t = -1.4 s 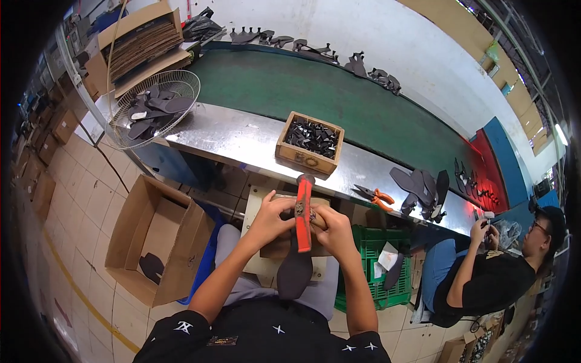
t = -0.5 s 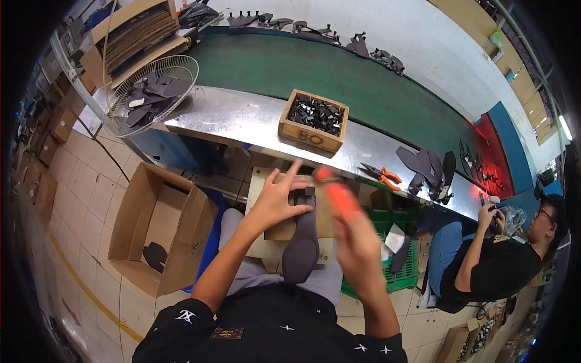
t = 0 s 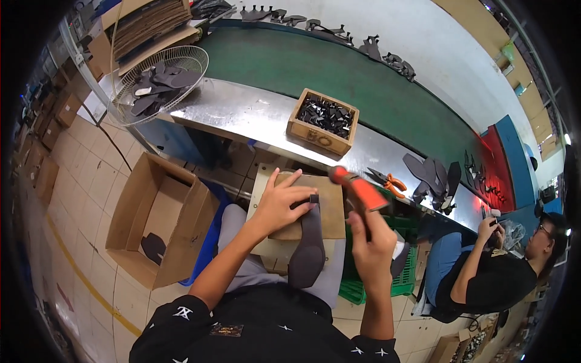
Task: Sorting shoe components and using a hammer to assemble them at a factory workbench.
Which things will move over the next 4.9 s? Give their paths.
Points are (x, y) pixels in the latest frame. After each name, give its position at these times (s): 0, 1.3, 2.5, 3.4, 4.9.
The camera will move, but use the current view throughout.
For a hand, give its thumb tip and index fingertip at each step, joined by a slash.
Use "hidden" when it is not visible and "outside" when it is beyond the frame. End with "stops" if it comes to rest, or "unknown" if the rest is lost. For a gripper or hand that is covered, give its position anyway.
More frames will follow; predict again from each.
red-headed hammer with wooden handle: (360, 200) (317, 221) (322, 220) (317, 180) (408, 215)
dark heeled shoe sole: (309, 247) (309, 343) (288, 279) (313, 247) (321, 222)
small black heel tip: (314, 198) (338, 314) (333, 247) hidden hidden
left hand: (311, 211)/(315, 190) (328, 326)/(334, 332) (272, 277)/(280, 264) (308, 216)/(318, 207) (352, 159)/(353, 153)
right hand: (354, 215)/(358, 199) (356, 309)/(324, 315) (364, 251)/(362, 238) (328, 218)/(337, 190) (383, 224)/(378, 213)

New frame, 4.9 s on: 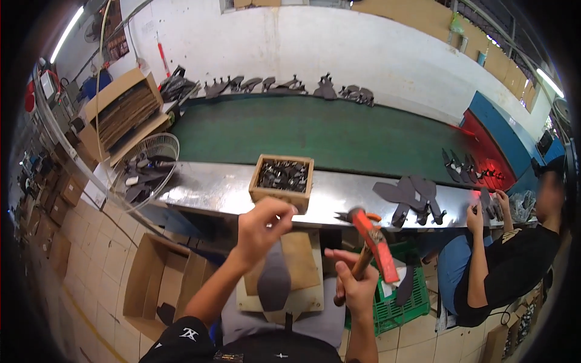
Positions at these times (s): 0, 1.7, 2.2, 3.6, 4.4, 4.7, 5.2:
red-headed hammer with wooden handle: (369, 247) (299, 229) (282, 245) (321, 242) (293, 271) stops
dark heeled shoe sole: (274, 275) (288, 291) (287, 295) (285, 304) outside outside (390, 301)
small black heel tip: (293, 210) (276, 248) hidden (283, 274) (292, 362) (301, 351) hidden
left hand: (290, 214)/(289, 209) (281, 260)/(278, 249) (280, 258)/(277, 246) (280, 283)/(282, 270) outside (298, 362)/outside (358, 316)/(361, 299)
right hand: (339, 264)/(335, 254) (280, 249)/(283, 245) (284, 253)/(283, 242) (316, 268)/(314, 250) outside/(275, 362) (309, 357)/(285, 346) (419, 291)/(421, 285)

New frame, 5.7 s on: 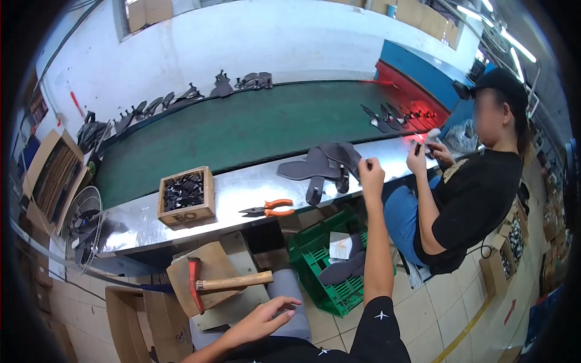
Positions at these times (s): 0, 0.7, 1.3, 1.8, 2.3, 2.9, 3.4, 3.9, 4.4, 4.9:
red-headed hammer with wooden handle: (218, 284) (214, 281) (336, 292) (309, 250) (262, 250) (229, 281) (215, 226) (194, 254) (178, 256) (187, 273)
dark heeled shoe sole: (352, 160) (160, 319) (201, 298) (201, 298) (201, 298) (201, 298) (215, 294) (230, 299) (226, 303) (223, 301)
small black heel tip: hidden hidden hidden hidden (191, 258) (194, 314) (199, 254) hidden hidden hidden
left hand: (294, 313)/(300, 302) (163, 316)/(129, 273) (196, 193)/(193, 188) (203, 190)/(203, 189) (191, 269)/(185, 262) (191, 323)/(188, 323) (197, 259)/(189, 250) (204, 270)/(195, 260) (196, 269)/(193, 261) (192, 261)/(192, 258)
right hand: (361, 158)/(365, 160) (238, 289)/(227, 254) (313, 312)/(317, 305) (283, 268)/(283, 275) (229, 276)/(226, 268) (199, 315)/(199, 302) (203, 259)/(205, 253) (200, 267)/(199, 257) (187, 277)/(183, 260) (200, 301)/(195, 275)

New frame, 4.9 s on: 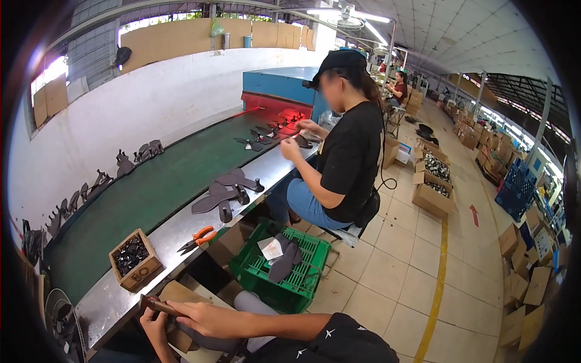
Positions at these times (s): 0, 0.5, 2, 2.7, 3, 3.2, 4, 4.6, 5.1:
red-headed hammer with wooden handle: (161, 307) (206, 241) (186, 317) stops
dark heeled shoe sole: (207, 338) (197, 329) outside (195, 357) (249, 281) (274, 255) (279, 257) hidden hidden
small black heel tip: hidden (166, 301) outside (187, 338) hidden hidden hidden hidden hidden
left hand: (163, 311)/(161, 308) (181, 312)/(143, 296) outside (198, 345)/(195, 337) (220, 297)/(198, 275) (234, 292)/(217, 271) (190, 308)/(185, 297) (178, 299)/(172, 284) (148, 357)/(121, 335)
right hand: (181, 321)/(167, 301) (190, 306)/(170, 284) outside (229, 350)/(201, 331) (259, 290)/(254, 279) (280, 250)/(287, 240) (246, 167)/(250, 163) (218, 158)/(216, 157) (153, 337)/(121, 317)

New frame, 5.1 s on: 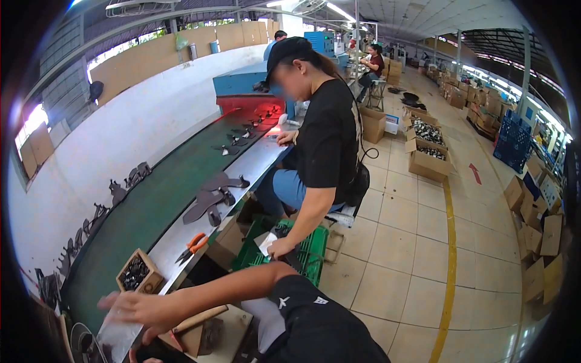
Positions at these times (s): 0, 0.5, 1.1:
red-headed hammer with wooden handle: (189, 324) (177, 331) (264, 273)
dark heeled shoe sole: (154, 354) (158, 351) (195, 330)
left hand: outside/(134, 351) (142, 347)/(139, 338) (157, 290)/(146, 285)
right hand: (161, 347)/(128, 333) (196, 331)/(188, 315) (251, 286)/(256, 293)

